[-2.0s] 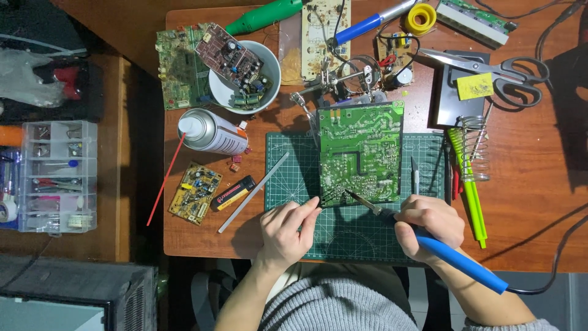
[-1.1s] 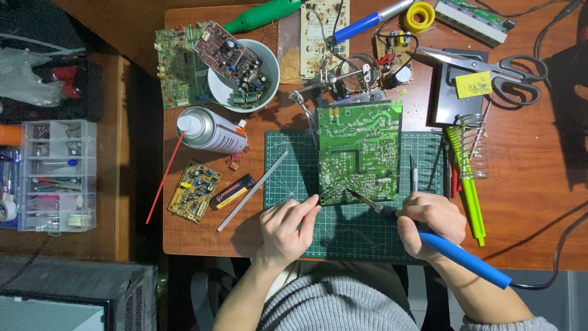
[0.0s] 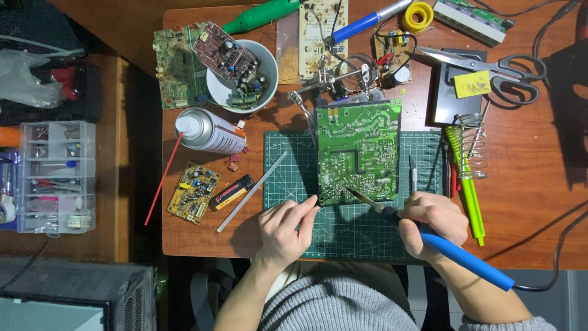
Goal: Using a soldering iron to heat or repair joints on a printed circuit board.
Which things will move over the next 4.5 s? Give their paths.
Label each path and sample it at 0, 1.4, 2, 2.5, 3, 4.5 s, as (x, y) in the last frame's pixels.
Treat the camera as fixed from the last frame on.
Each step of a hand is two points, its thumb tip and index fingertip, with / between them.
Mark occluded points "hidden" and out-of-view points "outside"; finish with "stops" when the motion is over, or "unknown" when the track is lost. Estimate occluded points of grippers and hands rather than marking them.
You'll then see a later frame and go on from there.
blue-handled soldering iron: (434, 241) (439, 242) (441, 241) (442, 242) (448, 246) (433, 242)
right hand: (401, 217)/(399, 223) (408, 215)/(405, 226) (411, 212)/(407, 223) (413, 214)/(408, 223) (417, 218)/(412, 226) (402, 220)/(398, 225)

